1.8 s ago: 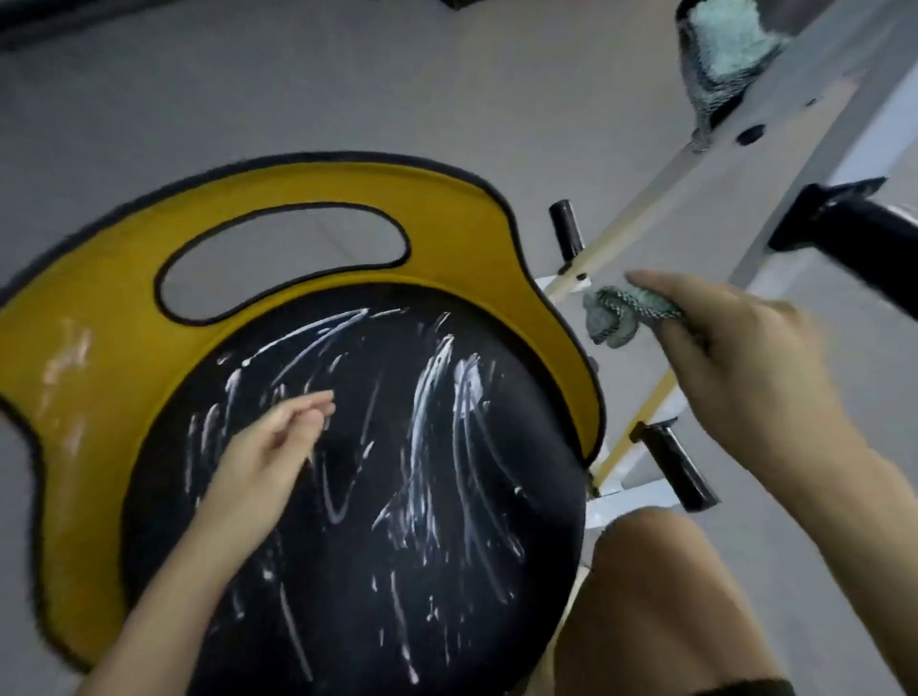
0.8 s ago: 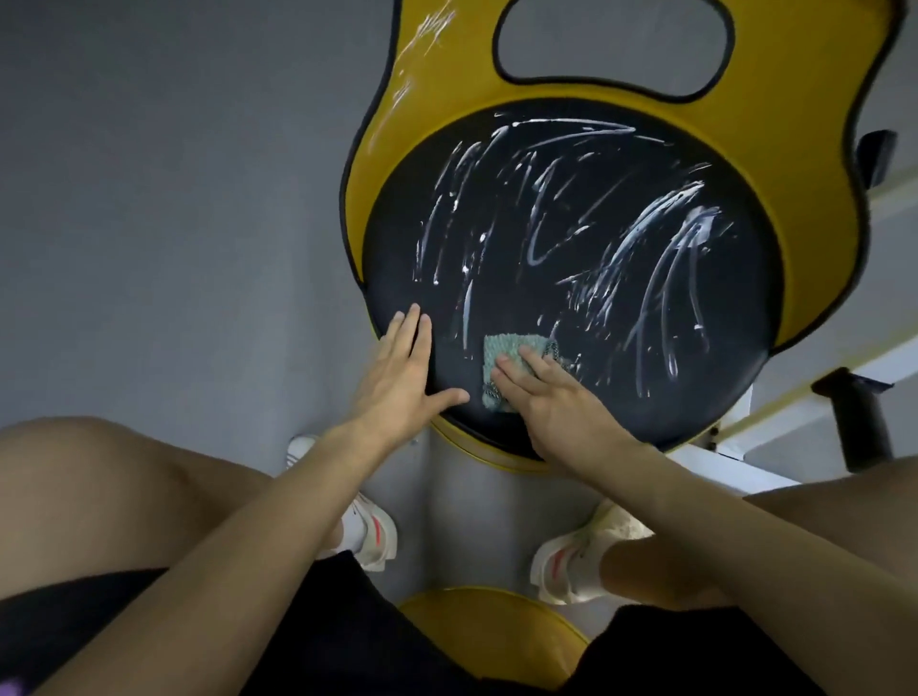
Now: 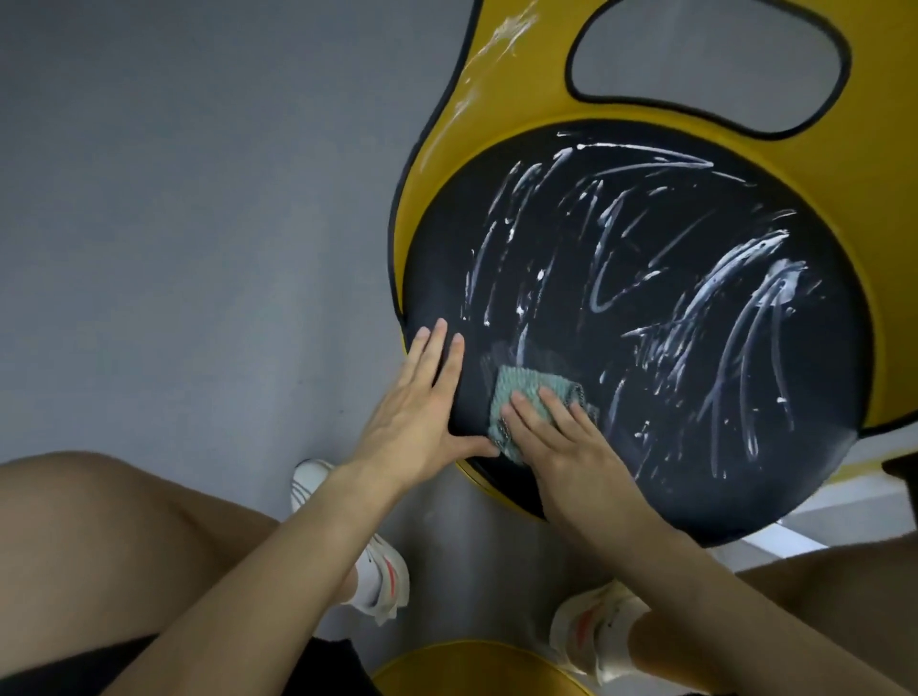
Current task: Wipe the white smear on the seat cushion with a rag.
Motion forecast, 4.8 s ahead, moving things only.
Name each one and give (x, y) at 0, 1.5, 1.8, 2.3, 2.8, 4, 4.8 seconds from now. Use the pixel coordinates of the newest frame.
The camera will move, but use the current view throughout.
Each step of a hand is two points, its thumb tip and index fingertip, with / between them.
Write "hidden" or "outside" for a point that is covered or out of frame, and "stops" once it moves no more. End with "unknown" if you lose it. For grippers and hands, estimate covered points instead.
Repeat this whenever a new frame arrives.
green rag: (534, 406) (495, 306) (488, 294) (489, 277) (486, 289) (476, 266) (512, 317)
left hand: (502, 445)/(455, 326) (493, 425)/(439, 307) (492, 421)/(438, 305) (492, 419)/(437, 304) (491, 416)/(436, 304) (493, 415)/(436, 303) (500, 414)/(448, 300)
right hand: (542, 464)/(519, 421) (476, 349)/(474, 303) (473, 333)/(466, 287) (470, 308)/(465, 269) (469, 333)/(464, 286) (457, 301)/(454, 260) (502, 355)/(494, 305)

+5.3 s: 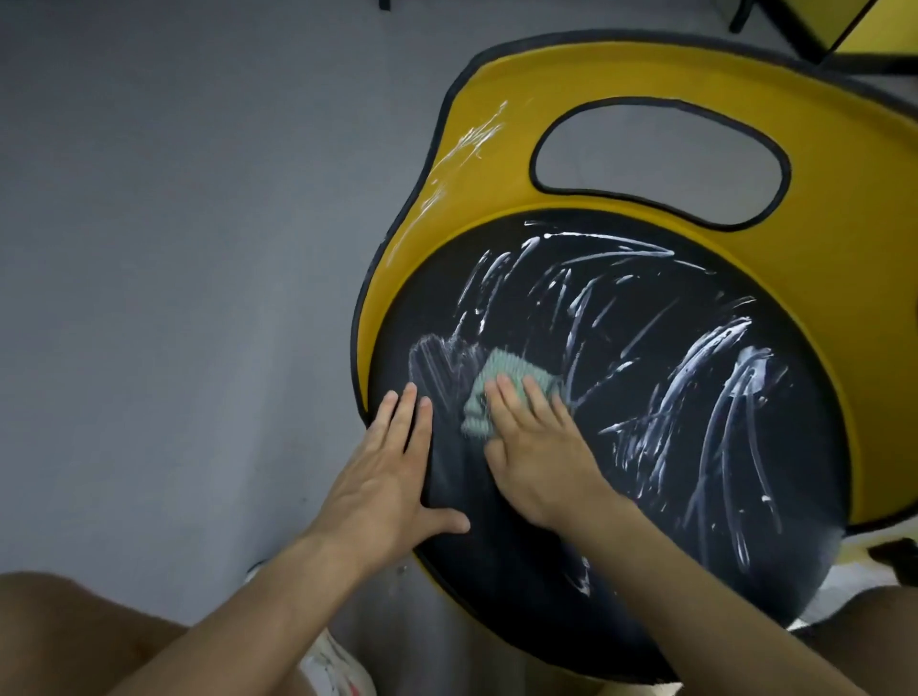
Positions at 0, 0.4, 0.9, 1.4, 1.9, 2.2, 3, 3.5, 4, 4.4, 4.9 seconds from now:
green rag: (508, 389) (509, 435) (473, 427) (453, 398) (475, 410) (455, 334) (474, 351) (495, 390) (499, 402) (505, 389) (493, 369)
left hand: (476, 515)/(424, 387) (482, 489)/(427, 364) (463, 480)/(400, 371) (458, 479)/(389, 377) (468, 473)/(395, 367) (464, 471)/(390, 372) (475, 457)/(411, 354) (465, 447)/(427, 337) (461, 409)/(443, 301) (467, 413)/(436, 309) (468, 409)/(432, 308)
right hand: (494, 429)/(493, 371) (499, 487)/(489, 427) (466, 484)/(453, 433) (439, 468)/(436, 413) (465, 461)/(453, 415) (444, 373)/(433, 336) (471, 390)/(451, 336) (489, 431)/(471, 379) (508, 453)/(480, 411) (513, 449)/(484, 405) (496, 422)/(472, 376)

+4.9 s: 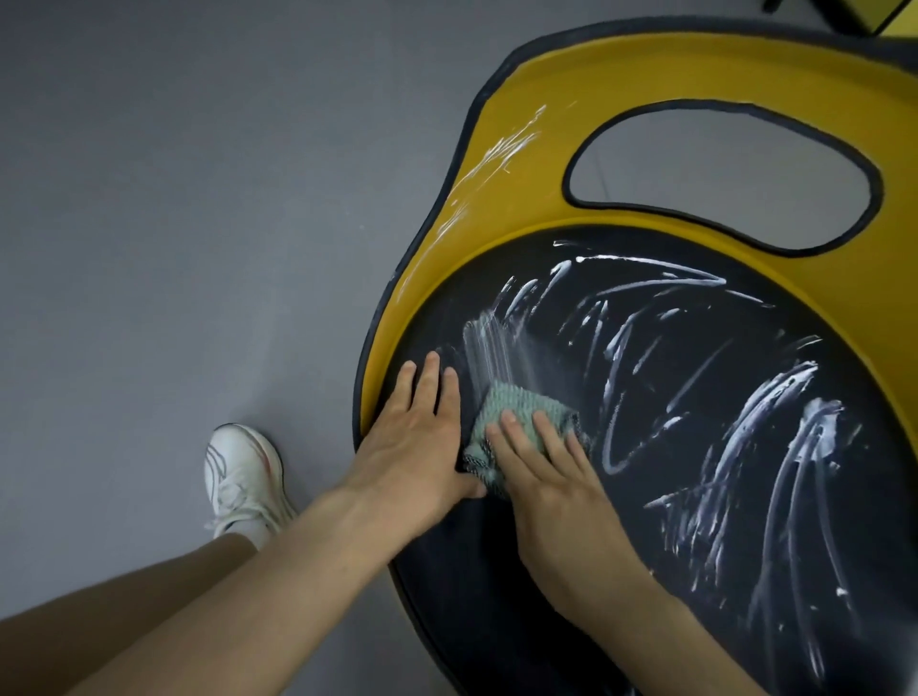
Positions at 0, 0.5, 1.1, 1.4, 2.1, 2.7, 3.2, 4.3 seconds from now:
green rag: (521, 428) (525, 441) (534, 462) (489, 306) (520, 410) (528, 417) (500, 392) (516, 394)
left hand: (491, 475)/(449, 352) (482, 478)/(450, 351) (479, 475)/(452, 347) (473, 482)/(438, 373) (471, 461)/(438, 350) (491, 447)/(463, 335) (476, 440)/(439, 338) (495, 443)/(455, 331)
right hand: (525, 497)/(494, 432) (510, 512)/(495, 455) (522, 533)/(510, 461) (468, 337)/(467, 294) (506, 479)/(495, 413) (510, 484)/(503, 429) (480, 458)/(467, 402) (511, 455)/(499, 406)

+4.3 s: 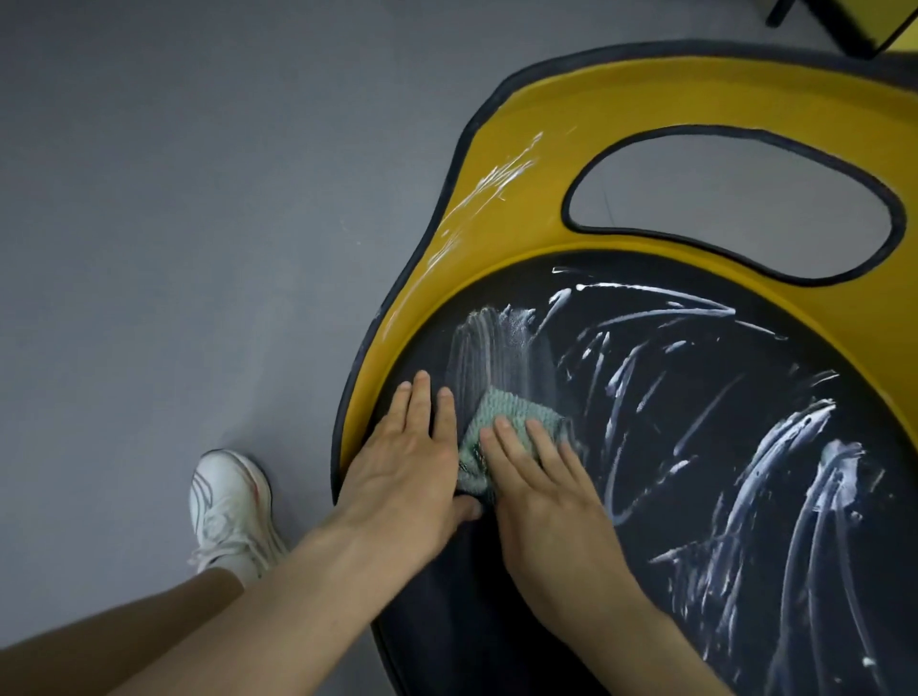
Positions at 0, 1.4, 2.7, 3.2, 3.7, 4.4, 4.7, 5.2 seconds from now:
green rag: (511, 435) (499, 385) (497, 355) (489, 345) (514, 337) (514, 303) (489, 365) (502, 300)
left hand: (488, 490)/(446, 367) (479, 483)/(439, 370) (476, 486)/(436, 380) (474, 489)/(435, 383) (476, 488)/(436, 379) (477, 492)/(439, 387) stops
right hand: (505, 504)/(493, 446) (483, 466)/(477, 390) (493, 406)/(475, 351) (480, 398)/(467, 338) (521, 388)/(495, 338) (508, 341)/(497, 285) (510, 413)/(469, 358) (479, 323)/(482, 286)

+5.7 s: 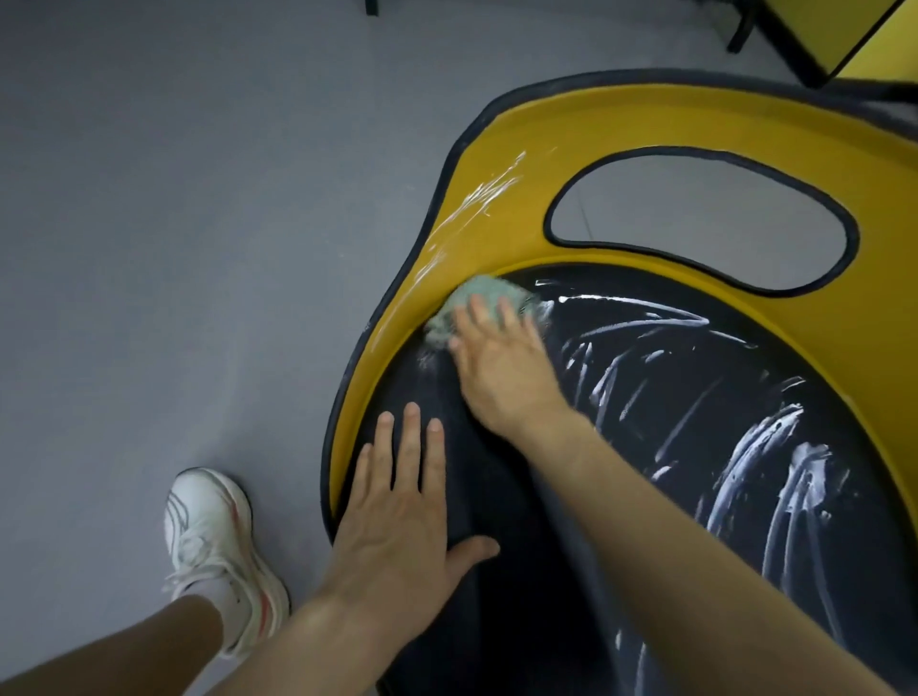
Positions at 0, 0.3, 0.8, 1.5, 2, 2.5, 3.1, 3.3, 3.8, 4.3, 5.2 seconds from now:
green rag: (485, 311) (516, 316) (480, 361) (569, 448) (609, 483) (611, 525) (609, 554) (626, 433) (623, 439) (599, 463) (582, 389)
left hand: (503, 527)/(430, 413) (499, 537)/(431, 413) (491, 525)/(430, 414) (517, 541)/(489, 427) (545, 556)/(529, 434) (532, 588)/(526, 455) (555, 566)/(546, 436) (549, 535)/(541, 410) (539, 538)/(536, 416) (542, 536)/(530, 414) (539, 504)/(514, 387)
right hand: (455, 337)/(456, 301) (497, 344)/(497, 309) (469, 406)/(458, 362) (556, 503)/(558, 437) (590, 531)/(594, 461) (592, 582)/(595, 501) (612, 628)/(592, 539) (616, 475)/(614, 405) (611, 494)/(610, 415) (588, 533)/(578, 455) (563, 446)/(562, 384)

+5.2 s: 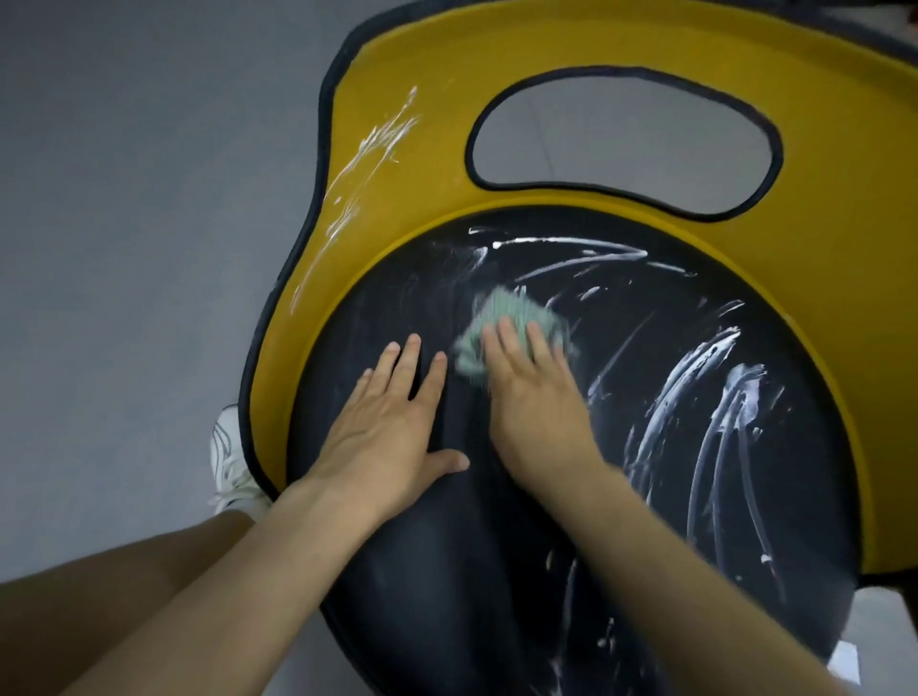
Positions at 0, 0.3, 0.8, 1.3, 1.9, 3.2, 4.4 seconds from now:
green rag: (512, 332) (518, 299) (505, 274) (482, 242) (483, 260) (582, 515) (575, 640)
left hand: (473, 445)/(442, 335) (473, 441)/(441, 333) (476, 429)/(442, 325) (465, 420)/(426, 317) (455, 423)/(423, 321) (508, 531)/(504, 414) (505, 684)/(509, 538)
right hand: (495, 389)/(495, 329) (515, 333)/(505, 285) (495, 305)/(488, 255) (476, 276)/(466, 223) (476, 308)/(469, 253) (575, 599)/(563, 502) outside/(553, 630)

